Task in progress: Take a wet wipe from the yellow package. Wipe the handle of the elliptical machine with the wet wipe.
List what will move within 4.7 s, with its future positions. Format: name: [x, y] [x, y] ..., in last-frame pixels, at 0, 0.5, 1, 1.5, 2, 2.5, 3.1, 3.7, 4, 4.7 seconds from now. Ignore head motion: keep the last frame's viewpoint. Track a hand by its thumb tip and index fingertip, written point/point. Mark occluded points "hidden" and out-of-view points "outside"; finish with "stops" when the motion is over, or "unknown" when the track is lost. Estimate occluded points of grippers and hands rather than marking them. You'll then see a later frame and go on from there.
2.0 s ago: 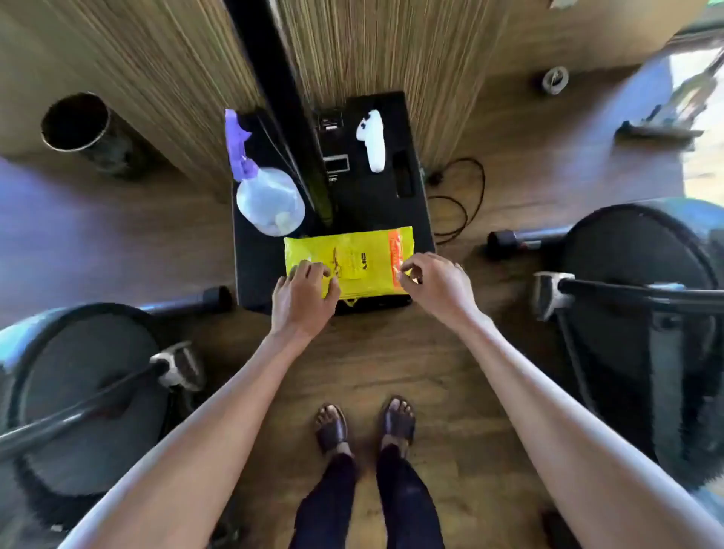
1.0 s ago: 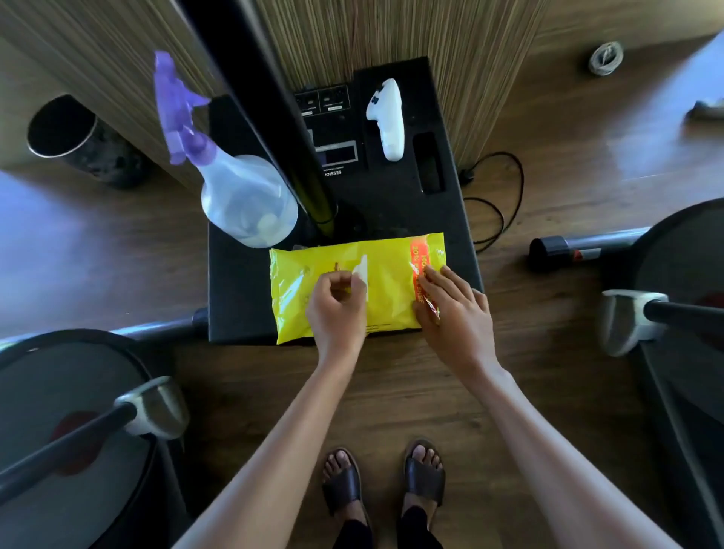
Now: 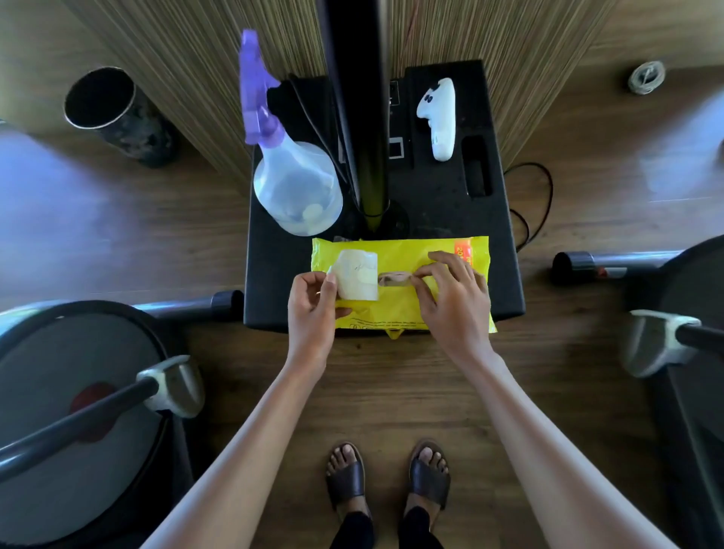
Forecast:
yellow wet wipe package: [402, 284] [401, 284] [395, 285] [399, 285] [391, 301] stops
white wet wipe: [395, 278] [493, 264] [568, 266] [545, 270] hidden hidden hidden outside outside hidden
left hand: [328, 275]/[330, 279] [413, 265]/[413, 267] [427, 299]/[422, 276] [437, 290]/[427, 275] unknown
right hand: [417, 278]/[421, 276] [564, 261]/[564, 259] [610, 269]/[609, 265] [589, 273]/[589, 267] unknown

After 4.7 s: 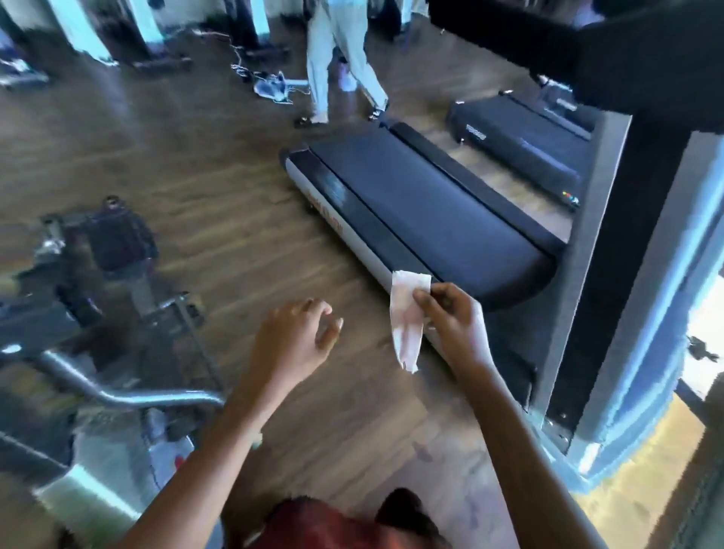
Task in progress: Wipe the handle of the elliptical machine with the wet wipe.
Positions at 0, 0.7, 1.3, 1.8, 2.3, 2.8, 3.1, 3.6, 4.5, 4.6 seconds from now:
white wet wipe: [407, 317] [325, 151] outside outside outside outside outside outside outside outside
left hand: [340, 319]/[326, 317] [244, 173]/[221, 199] outside outside outside outside outside outside outside outside
right hand: [419, 290]/[415, 298] [316, 122]/[310, 125] outside outside outside outside outside outside outside outside

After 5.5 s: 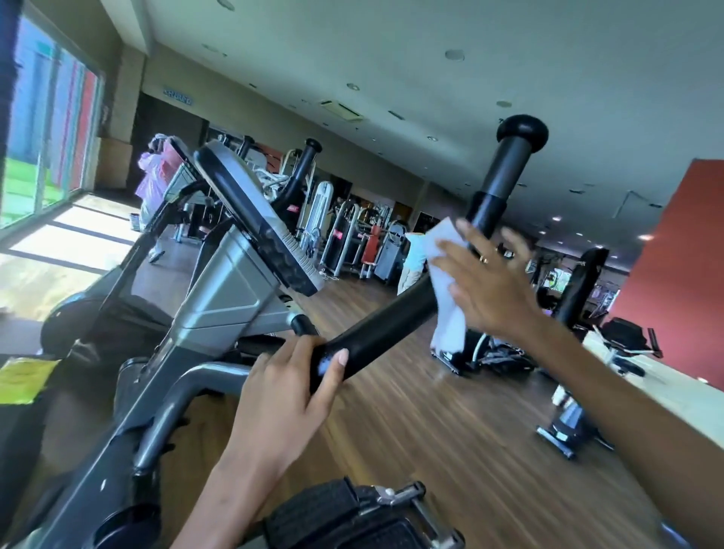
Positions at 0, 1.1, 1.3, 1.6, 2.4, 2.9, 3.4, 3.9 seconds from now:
white wet wipe: [447, 289] [380, 371] [351, 389] [356, 394] [337, 403] [350, 408] [391, 363] [451, 322]
left hand: [342, 353]/[329, 354] [383, 334]/[364, 297] [347, 355]/[336, 335] [346, 350]/[333, 336] [336, 374]/[318, 344] [351, 358]/[312, 345] [402, 333]/[355, 308] [452, 293]/[413, 259]
right hand: [454, 268]/[440, 243] [418, 288]/[402, 264] [420, 282]/[410, 275] [423, 281]/[410, 278] [417, 287]/[408, 287] [420, 289]/[403, 289] [448, 258]/[435, 240] [480, 229]/[465, 201]

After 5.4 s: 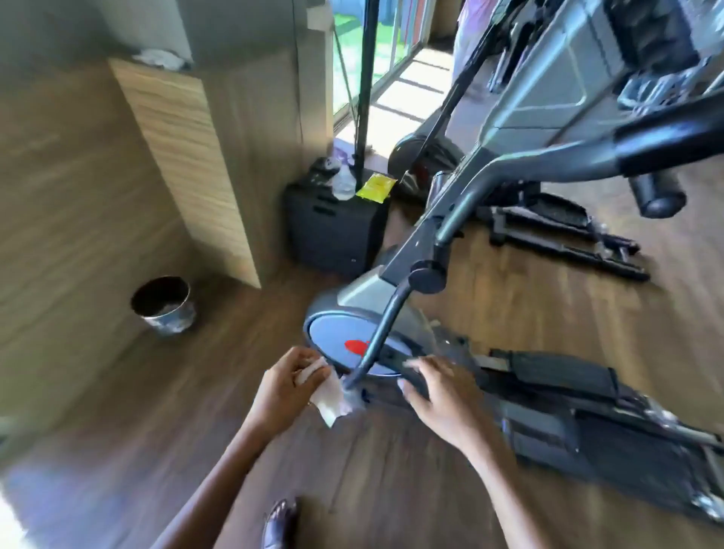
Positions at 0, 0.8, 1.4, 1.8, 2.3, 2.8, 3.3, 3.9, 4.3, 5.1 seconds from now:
white wet wipe: [326, 392] [183, 274] [266, 160] [339, 126] [410, 109] [503, 106] [609, 90] outside outside outside
left hand: [323, 373]/[320, 367] [183, 259]/[185, 255] [269, 151]/[269, 149] [343, 117]/[344, 118] [416, 102]/[419, 105] [510, 102]/[513, 98] [615, 86]/[623, 87] outside outside outside
right hand: [400, 381]/[404, 369] [247, 260]/[264, 257] [316, 166]/[329, 169] [375, 131]/[389, 139] [442, 119]/[454, 129] [525, 110]/[535, 120] [601, 93]/[614, 102] outside outside/[581, 3] outside/[581, 8]

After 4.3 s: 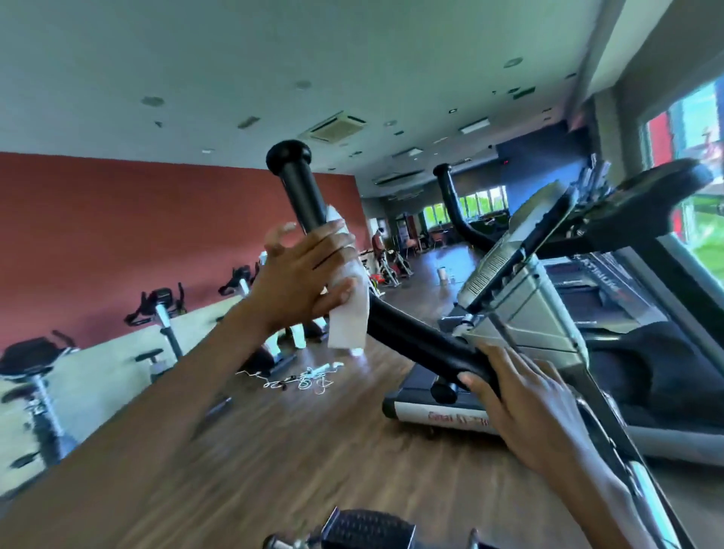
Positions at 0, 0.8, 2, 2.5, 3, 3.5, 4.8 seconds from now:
white wet wipe: [350, 294] [343, 356] [385, 371] [428, 386] [430, 365] [441, 393] [501, 418]
left hand: [347, 269]/[347, 249] [373, 287]/[366, 291] [386, 332]/[392, 304] [431, 349]/[428, 318] [443, 377]/[424, 321] [373, 304]/[372, 291] [389, 316]/[385, 297]
right hand: [463, 367]/[474, 356] [463, 370]/[477, 355] [472, 367]/[475, 359] [519, 357]/[504, 376] [508, 345]/[501, 336] [471, 358]/[472, 344] [531, 406]/[529, 361]

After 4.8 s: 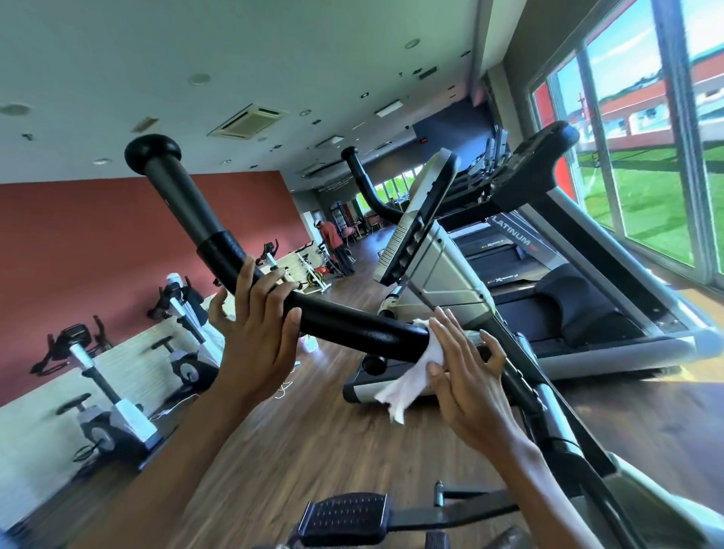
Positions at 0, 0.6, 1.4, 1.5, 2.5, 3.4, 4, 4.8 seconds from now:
white wet wipe: [412, 375] [377, 385] [352, 354] [320, 351] [321, 349] [279, 327] [401, 431] hidden
left hand: [290, 302]/[288, 285] [291, 304]/[290, 286] [248, 285]/[243, 252] [247, 285]/[242, 253] [303, 320]/[306, 296] [254, 299]/[272, 275] [373, 395]/[376, 387] unknown
right hand: [434, 357]/[429, 318] [383, 335]/[390, 313] [346, 339]/[371, 303] [312, 334]/[340, 290] [312, 347]/[338, 293] [357, 326]/[360, 312] [493, 416]/[485, 399] unknown

